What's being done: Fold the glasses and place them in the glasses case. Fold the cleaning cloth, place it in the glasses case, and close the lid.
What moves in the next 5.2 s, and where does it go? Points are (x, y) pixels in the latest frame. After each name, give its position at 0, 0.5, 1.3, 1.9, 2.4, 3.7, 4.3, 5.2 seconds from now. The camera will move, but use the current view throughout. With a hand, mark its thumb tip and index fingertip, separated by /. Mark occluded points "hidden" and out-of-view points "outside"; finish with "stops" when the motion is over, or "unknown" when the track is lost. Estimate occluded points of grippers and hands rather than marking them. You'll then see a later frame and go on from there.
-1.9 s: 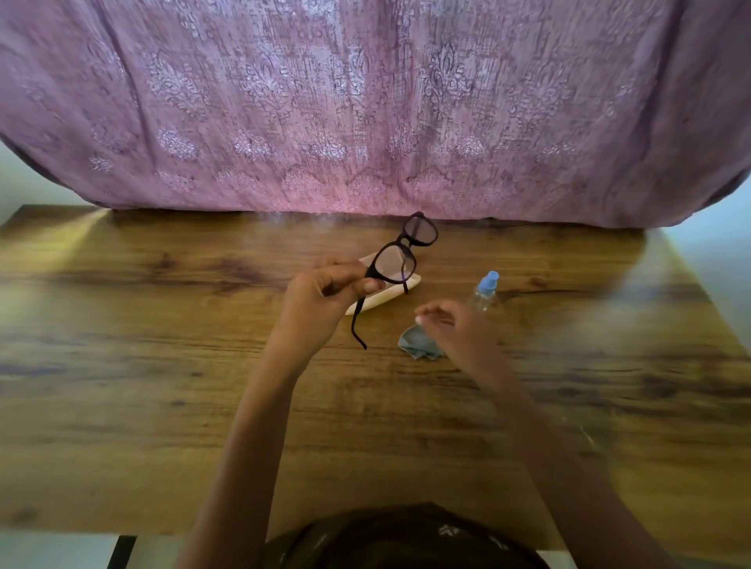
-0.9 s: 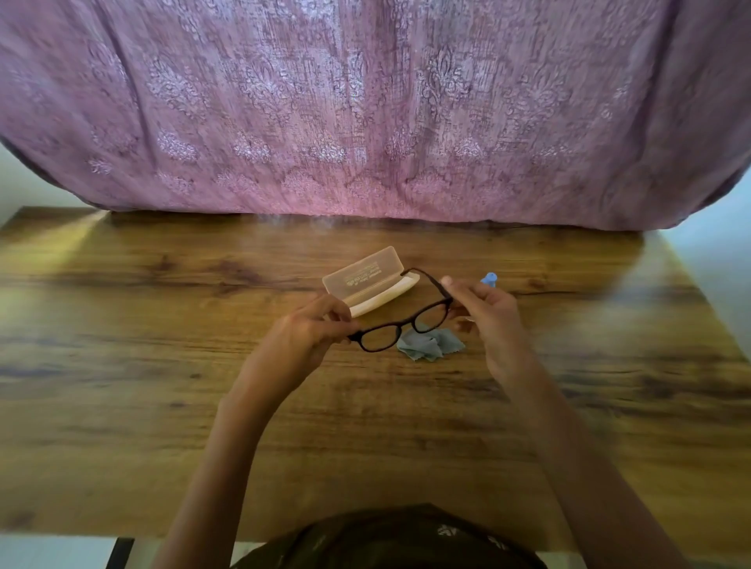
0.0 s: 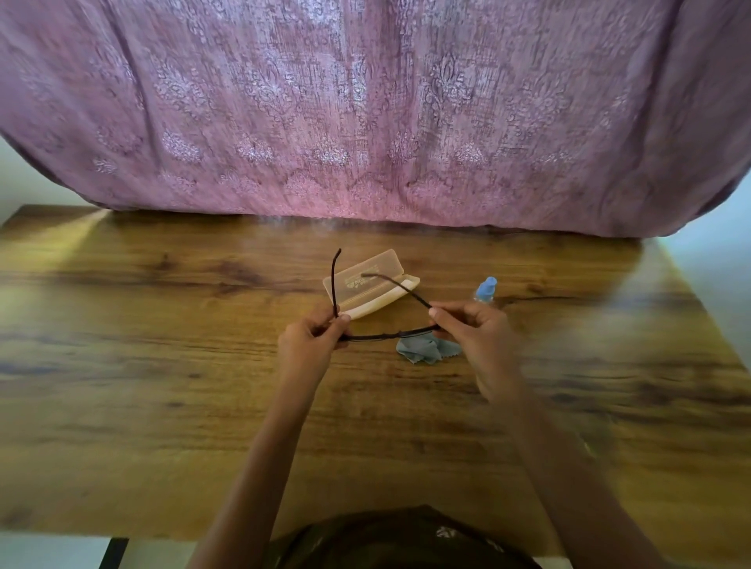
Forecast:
black-framed glasses: (387, 332) (385, 330) (386, 325) (397, 314) (411, 299) (387, 289) (378, 301) (376, 292)
left hand: (343, 315)/(343, 308) (340, 310)/(333, 301) (342, 328)/(351, 319) (349, 310)/(318, 301) (359, 311)/(341, 298) (346, 307)/(344, 298) (345, 318)/(342, 298) (341, 305)/(341, 295)
right hand: (432, 313)/(432, 302) (422, 315)/(421, 309) (415, 320)/(419, 298) (429, 310)/(426, 297) (445, 294)/(442, 287) (425, 283)/(424, 279) (414, 295)/(419, 293) (401, 348)/(416, 339)

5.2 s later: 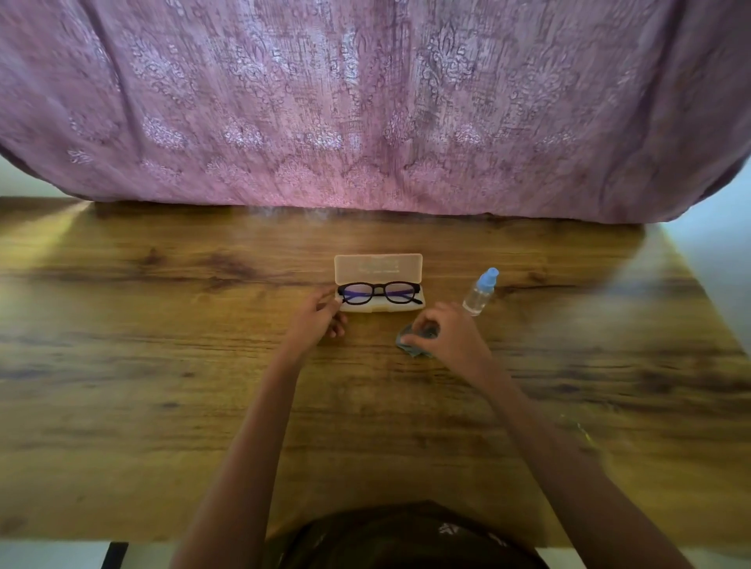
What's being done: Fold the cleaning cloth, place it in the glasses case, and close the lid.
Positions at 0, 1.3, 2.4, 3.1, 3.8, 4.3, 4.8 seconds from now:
gray cleaning cloth: (415, 339) (396, 321) (386, 315) (397, 310) (393, 301) (385, 311) (389, 315)
left hand: (338, 298)/(338, 287) (401, 316)/(404, 317) (386, 316)/(357, 273) (384, 285)/(387, 283) (374, 298)/(383, 280) (360, 274)/(383, 288) (377, 300)/(383, 288)
right hand: (400, 341)/(416, 332) (408, 283)/(400, 281) (399, 312)/(399, 295) (401, 286)/(400, 275) (403, 300)/(402, 269) (406, 304)/(398, 302) (403, 311)/(400, 309)

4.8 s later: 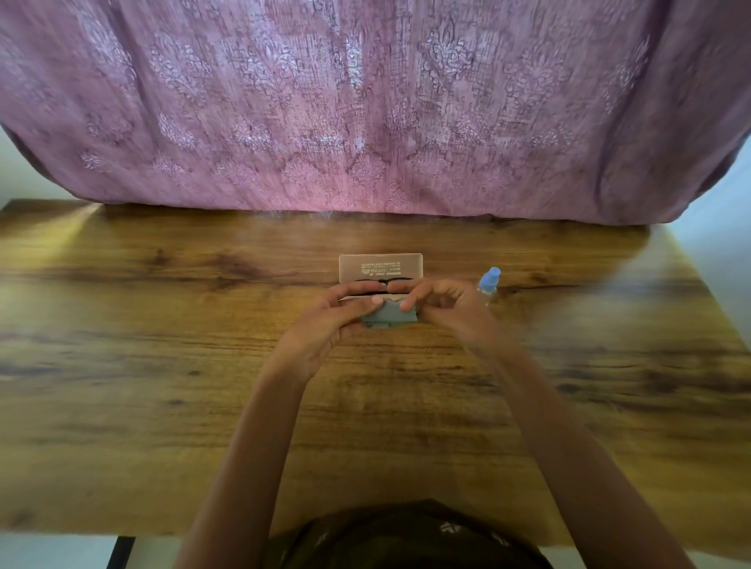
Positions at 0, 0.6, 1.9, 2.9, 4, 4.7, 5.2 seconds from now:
translucent glasses case: (380, 271) (380, 271) (380, 283) (380, 283) (375, 294) (378, 299) (378, 276)
gray cleaning cloth: (390, 312) (388, 312) (378, 283) (388, 290) hidden hidden hidden
left hand: (379, 298)/(384, 287) (381, 308)/(376, 289) (368, 313)/(341, 278) (368, 312)/(339, 276) (360, 313)/(351, 282) (361, 318)/(351, 287) (357, 295)/(343, 257)
right hand: (405, 309)/(401, 307) (395, 307)/(398, 302) (385, 271)/(391, 268) (394, 288)/(398, 281) (400, 311)/(396, 277) (399, 319)/(394, 290) (407, 292)/(397, 257)

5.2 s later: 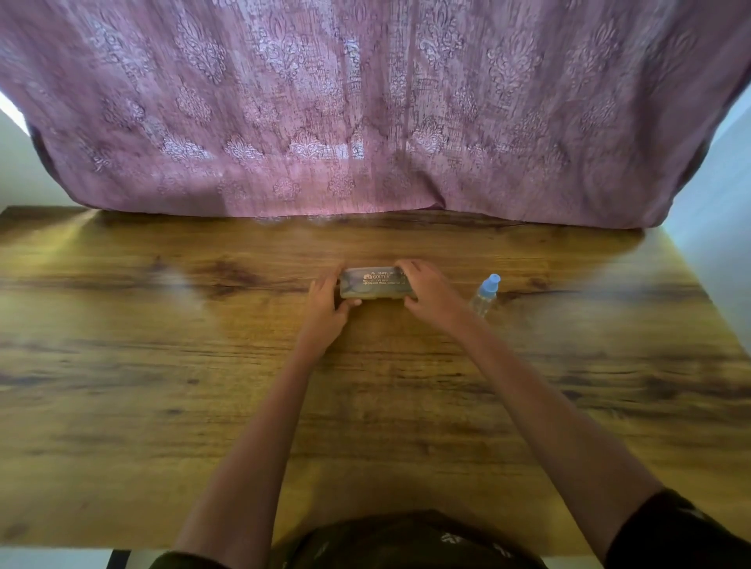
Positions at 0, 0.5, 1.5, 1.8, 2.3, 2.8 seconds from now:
small spray bottle with blue cap: (486, 294) (486, 294) (482, 298) (459, 281) (449, 274) (448, 275)
right hand: (407, 298)/(397, 263) (413, 270)/(412, 263) (466, 315)/(487, 298) (446, 297)/(463, 283) (437, 293)/(455, 276) (435, 306)/(461, 280)

